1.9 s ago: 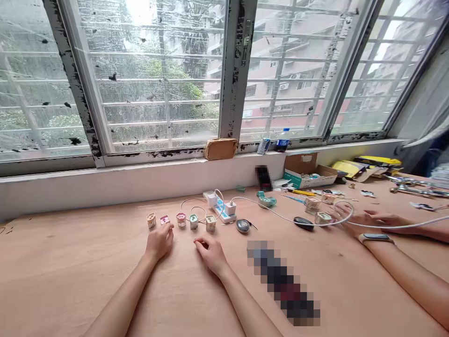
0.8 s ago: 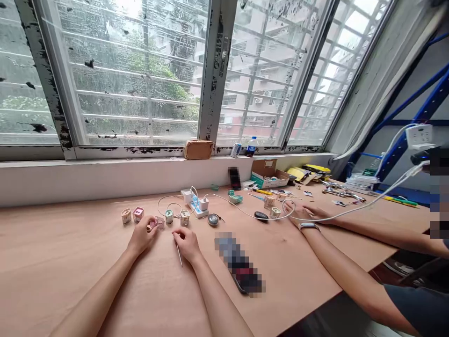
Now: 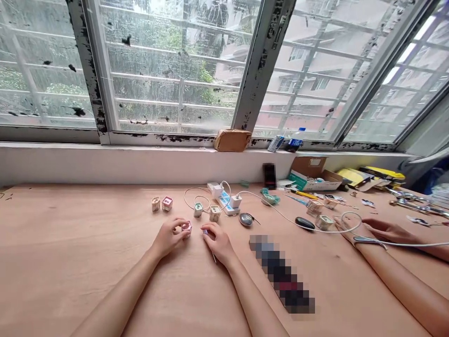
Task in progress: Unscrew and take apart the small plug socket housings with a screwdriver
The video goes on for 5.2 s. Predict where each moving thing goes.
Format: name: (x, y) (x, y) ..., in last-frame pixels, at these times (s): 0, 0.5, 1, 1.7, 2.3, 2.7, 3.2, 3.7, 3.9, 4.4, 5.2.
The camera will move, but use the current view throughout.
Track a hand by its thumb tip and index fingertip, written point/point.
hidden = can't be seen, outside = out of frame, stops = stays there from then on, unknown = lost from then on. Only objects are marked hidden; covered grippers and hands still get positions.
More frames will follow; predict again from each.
pink plastic housing: (187, 227) (190, 229) (192, 234) (197, 231) (200, 232) (203, 230) (201, 231) (208, 230) (208, 228) (206, 226) (190, 246)
clear plastic cover: (187, 232) (187, 233) (187, 234) (183, 227) (184, 223) (182, 221) (182, 220) (179, 213) (180, 214) (178, 215) (179, 218)
red and purple screwdriver: (208, 239) hidden hidden (204, 232) (207, 235) (213, 235) (211, 234) (203, 227) (211, 230) (208, 228) (207, 228)
left hand: (189, 230)/(190, 224) (187, 237)/(192, 226) (193, 239)/(191, 231) (183, 228)/(183, 221) (181, 223)/(180, 214) (177, 220)/(175, 212) (181, 224)/(175, 220) (177, 218)/(174, 204) (178, 220)/(181, 209) (186, 226)/(188, 214) (189, 231)/(196, 231)
right hand: (205, 234)/(201, 230) (194, 237)/(192, 220) (194, 240)/(193, 228) (197, 236)/(197, 228) (198, 235)/(197, 225) (200, 233)/(198, 224) (200, 230)/(199, 229) (203, 233)/(205, 225) (204, 231)/(208, 225) (205, 231)/(208, 218) (197, 235)/(194, 232)

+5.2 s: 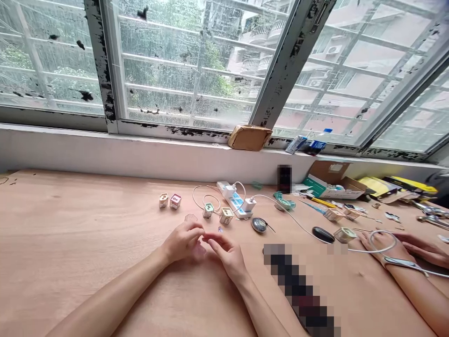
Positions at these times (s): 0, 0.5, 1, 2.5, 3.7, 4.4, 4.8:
pink plastic housing: (200, 250) (207, 266) (200, 263) (194, 247) (188, 233) (177, 232) (177, 239)
left hand: (199, 234)/(208, 235) (186, 221)/(193, 220) (187, 249)/(197, 244) (190, 252)/(192, 239) (183, 229)/(188, 225) (185, 234)/(182, 233) (181, 248)/(179, 234)
right hand: (209, 240)/(204, 235) (200, 273)/(198, 252) (218, 236)/(217, 233) (221, 237)/(220, 236) (222, 235)/(221, 230) (222, 233)/(224, 231) (219, 234)/(221, 231)

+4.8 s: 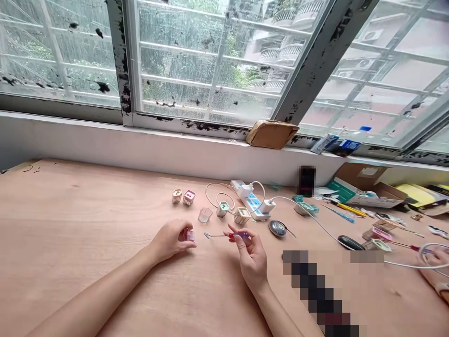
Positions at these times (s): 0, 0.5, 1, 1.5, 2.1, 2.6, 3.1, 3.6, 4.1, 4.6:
pink plastic housing: (190, 236) (189, 243) (189, 244) (187, 245) (188, 244) (189, 240) (188, 240) (191, 240) (201, 256) (203, 260)
red and purple screwdriver: (234, 237) (224, 241) (224, 242) (224, 240) (224, 240) (224, 239) (229, 239) (230, 237) (233, 242) (233, 242)
small metal blade: (208, 236) (200, 242) (200, 244) (201, 245) (201, 245) (201, 245) (201, 245) (204, 242) (211, 251) hidden
left hand: (194, 246)/(192, 231) (196, 256)/(198, 239) (193, 249)/(200, 245) (193, 248)/(200, 248) (193, 248)/(199, 248) (192, 246)/(199, 235) (186, 246)/(192, 234) (190, 245)/(194, 237) (198, 263)/(206, 251) (201, 268)/(211, 258)
right hand: (236, 235)/(237, 232) (227, 241)/(229, 239) (225, 241)/(227, 238) (226, 240)/(228, 238) (225, 240)/(227, 237) (226, 237)/(225, 236) (232, 234)/(232, 234) (235, 233)/(234, 233) (237, 234)/(236, 237) (237, 232)/(236, 236)

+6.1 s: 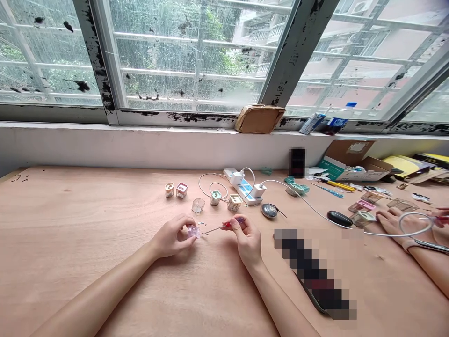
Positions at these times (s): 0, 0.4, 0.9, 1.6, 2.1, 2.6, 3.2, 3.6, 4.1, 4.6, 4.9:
left hand: (193, 237)/(197, 227) (193, 240)/(198, 231) (195, 241)/(199, 231) (195, 241)/(200, 236) stops

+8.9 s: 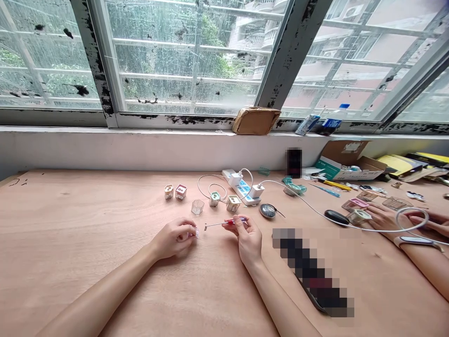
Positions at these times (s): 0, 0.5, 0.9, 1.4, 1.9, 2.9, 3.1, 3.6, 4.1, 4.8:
pink plastic housing: (194, 233) (195, 236) (200, 245) (203, 255) (204, 260) (193, 229) (192, 227) (198, 232) stops
red and purple screwdriver: (229, 222) (225, 224) (220, 228) (220, 228) (222, 226) (225, 228) (225, 228) (223, 228) stops
small metal blade: (206, 227) (205, 233) (204, 235) (203, 237) stops
left hand: (191, 238)/(197, 237) (193, 239)/(198, 239) (195, 247)/(203, 250) (197, 257)/(204, 262) (198, 262)/(208, 268) (192, 232)/(190, 233) (188, 226)/(187, 226) (195, 231)/(194, 231) stops
right hand: (235, 215)/(236, 217) (228, 218)/(230, 219) (222, 220)/(223, 223) (221, 220)/(222, 223) (224, 218)/(224, 222) (227, 217)/(228, 223) (227, 217)/(227, 223) (225, 217)/(225, 223) (223, 220)/(224, 224) (221, 221)/(223, 224)

